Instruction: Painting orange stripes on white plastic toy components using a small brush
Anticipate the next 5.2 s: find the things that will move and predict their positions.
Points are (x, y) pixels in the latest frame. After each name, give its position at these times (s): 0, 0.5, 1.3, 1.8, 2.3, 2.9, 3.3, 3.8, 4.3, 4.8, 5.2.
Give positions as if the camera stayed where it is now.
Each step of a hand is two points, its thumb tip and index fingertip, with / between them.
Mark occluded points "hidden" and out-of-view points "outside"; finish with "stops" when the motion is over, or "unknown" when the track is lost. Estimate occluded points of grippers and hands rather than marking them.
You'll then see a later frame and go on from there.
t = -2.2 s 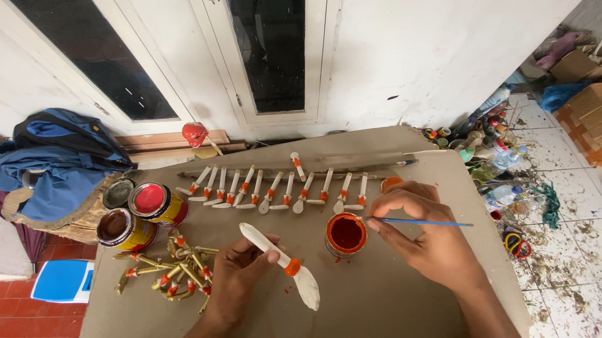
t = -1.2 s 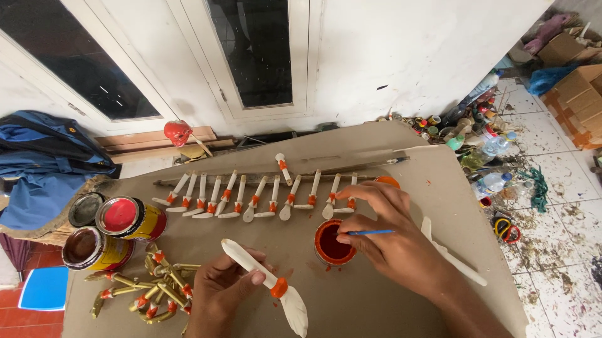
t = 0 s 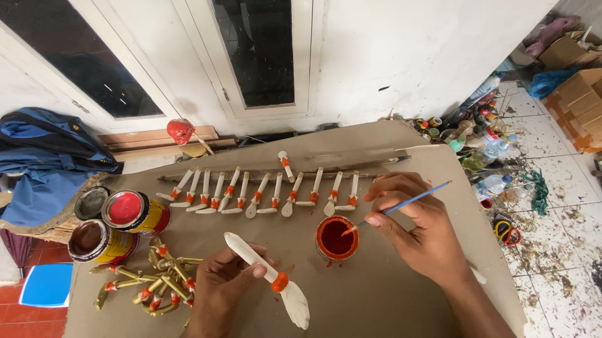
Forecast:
small blue paintbrush: (397, 207) (408, 213) (364, 286) (357, 282) (358, 281) (359, 278) (359, 277) (361, 271) stops
right hand: (370, 214)/(374, 218) (382, 220)/(380, 222) (317, 296)/(336, 292) (310, 294)/(328, 291) (312, 291)/(331, 290) (313, 285)/(336, 286) (313, 287)/(333, 286) (317, 279)/(339, 281) (320, 275)/(338, 278) (321, 277)/(339, 278) (321, 277)/(342, 281)

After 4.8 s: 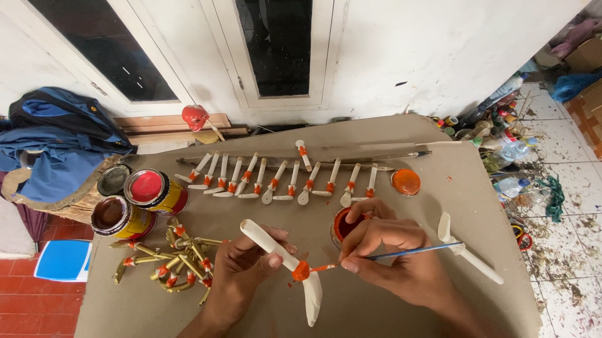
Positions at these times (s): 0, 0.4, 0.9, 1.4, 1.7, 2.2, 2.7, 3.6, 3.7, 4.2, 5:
small blue paintbrush: (387, 255) (388, 256) (386, 253) (389, 250) (387, 247) (388, 252) (402, 256) (382, 267) (382, 267) (384, 267) (379, 271)
left hand: (281, 256)/(287, 242) (281, 258)/(287, 243) (278, 261)/(286, 249) (278, 260)/(286, 248) (277, 261)/(285, 249) (278, 261)/(286, 247) (279, 261)/(279, 251) (282, 263)/(276, 261) (282, 263)/(277, 261) (282, 263)/(278, 260) (285, 263)/(265, 264)
right hand: (342, 261)/(361, 264) (343, 261)/(364, 266) (343, 259)/(360, 266) (343, 257)/(363, 264) (343, 257)/(365, 265) (345, 255)/(362, 264) (355, 257)/(374, 261) (335, 275)/(354, 277) (334, 275)/(353, 277) (337, 274)/(357, 277) (330, 277)/(345, 278)

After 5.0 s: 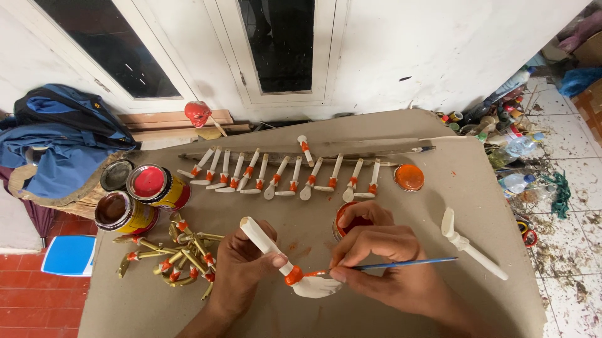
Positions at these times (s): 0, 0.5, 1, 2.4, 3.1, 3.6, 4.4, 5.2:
white toy leg with orange band: (286, 268) (286, 269) (286, 271) (287, 270) (286, 270) (280, 236) stops
small blue paintbrush: (381, 267) (381, 268) (384, 263) (385, 265) (387, 259) (389, 270) (344, 277) (345, 282)
left hand: (286, 258)/(267, 259) (287, 259)/(269, 259) (287, 259)/(272, 259) (287, 259)/(276, 259) (286, 259)/(279, 253) (285, 247)/(265, 236) (284, 252)/(266, 247) (283, 252)/(265, 247)
right hand: (331, 272)/(347, 273) (331, 272)/(348, 275) (335, 273)/(352, 274) (337, 273)/(356, 275) (341, 267)/(360, 269) (348, 250)/(362, 250) (325, 259)/(341, 273) (323, 262)/(344, 279)

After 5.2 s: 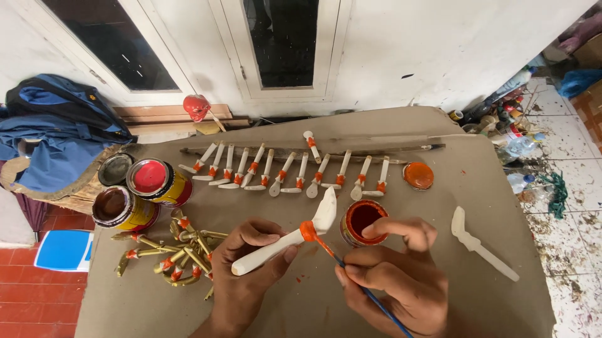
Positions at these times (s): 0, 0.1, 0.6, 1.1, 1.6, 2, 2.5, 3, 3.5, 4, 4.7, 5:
small blue paintbrush: (364, 288) (362, 291) (364, 292) (366, 291) (366, 295) (374, 297) (372, 297) (373, 298) (375, 296) (373, 298) (379, 299) (382, 301)
left hand: (292, 254)/(274, 249) (292, 252)/(274, 248) (292, 252)/(272, 249) (292, 252)/(271, 251) (292, 250)/(273, 252) (295, 250)/(276, 253) (293, 249)/(274, 256) (294, 249)/(273, 258) (295, 249)/(277, 258) (291, 248)/(272, 260) (290, 243)/(273, 255) (288, 241)/(274, 257)

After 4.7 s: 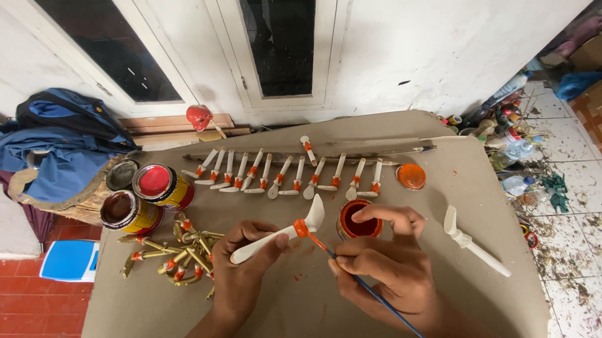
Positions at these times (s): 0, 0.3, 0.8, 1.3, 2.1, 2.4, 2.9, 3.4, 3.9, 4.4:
small blue paintbrush: (365, 285) (368, 287) (367, 289) (371, 286) (373, 286) (374, 284) (370, 289) (389, 290) (400, 218) (391, 218)
right hand: (335, 256)/(349, 272) (334, 256)/(353, 272) (332, 256)/(348, 271) (333, 253)/(350, 268) (333, 252)/(352, 267) (334, 251)/(350, 265) (337, 260)/(357, 276) (348, 260)/(366, 271) (367, 221)/(379, 226) (362, 222)/(371, 224)

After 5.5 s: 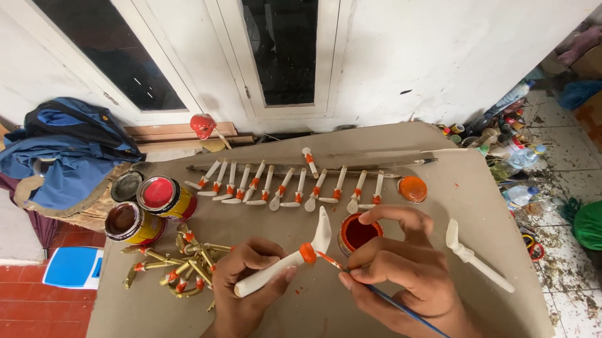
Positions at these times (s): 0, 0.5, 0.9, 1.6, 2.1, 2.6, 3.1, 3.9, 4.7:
small blue paintbrush: (381, 295) (381, 294) (379, 298) (381, 298) (379, 300) (381, 302) (379, 301) (377, 304) (370, 303)

